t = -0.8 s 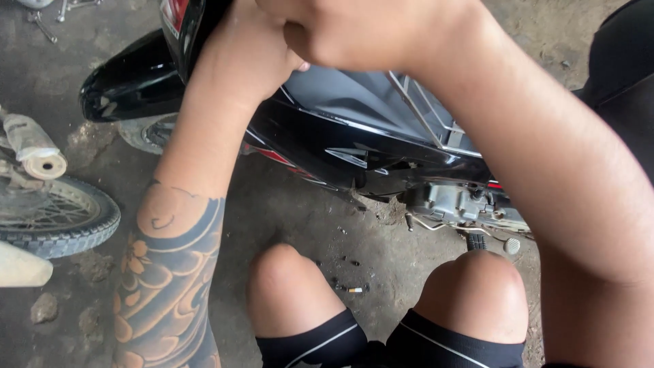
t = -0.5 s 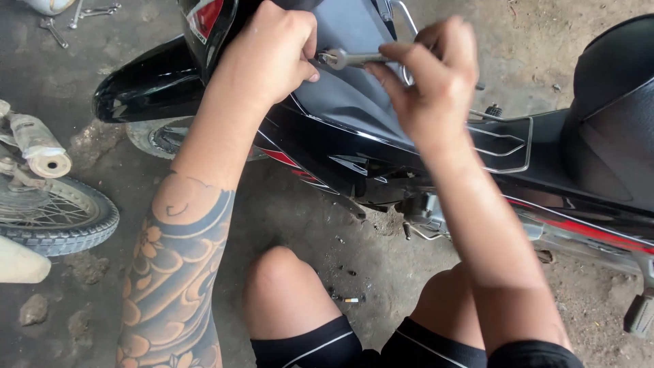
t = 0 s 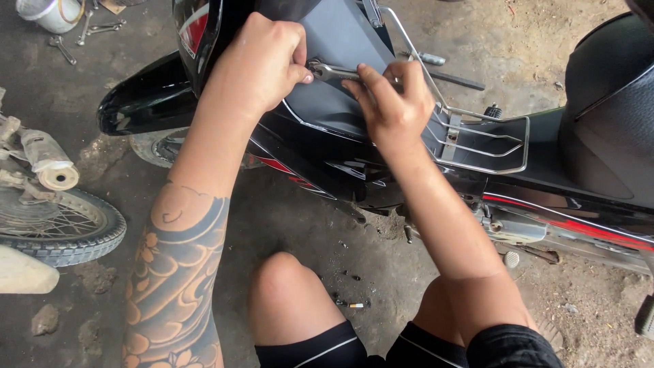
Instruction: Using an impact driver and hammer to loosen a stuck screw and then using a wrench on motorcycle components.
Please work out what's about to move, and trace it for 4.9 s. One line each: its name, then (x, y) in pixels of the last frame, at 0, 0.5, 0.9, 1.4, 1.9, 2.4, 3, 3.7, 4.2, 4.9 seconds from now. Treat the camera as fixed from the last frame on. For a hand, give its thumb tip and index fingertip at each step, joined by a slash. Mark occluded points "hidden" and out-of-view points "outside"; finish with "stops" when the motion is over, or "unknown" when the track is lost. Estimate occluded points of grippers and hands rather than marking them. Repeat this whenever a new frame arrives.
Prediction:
silver open-end wrench: (352, 74) (352, 72) (352, 70) (342, 72) (346, 73) (350, 75) (350, 77) (351, 80) (359, 79) (370, 77)
left hand: (309, 79)/(297, 70) (305, 93)/(300, 74) (305, 95)/(298, 76) (312, 76)/(298, 72) (301, 83)/(294, 70) (308, 89)/(295, 75) (296, 87)/(292, 76) (310, 81)/(296, 74) (292, 71)/(289, 72) (305, 73)/(296, 75)
right hand: (349, 75)/(365, 65) (295, 57)/(302, 52) (339, 73)/(364, 61) (343, 70)/(358, 62) (315, 51)/(339, 48) (348, 73)/(364, 74) (299, 61)/(308, 51) (344, 83)/(360, 84) (309, 53)/(324, 43) (377, 74)/(395, 69)

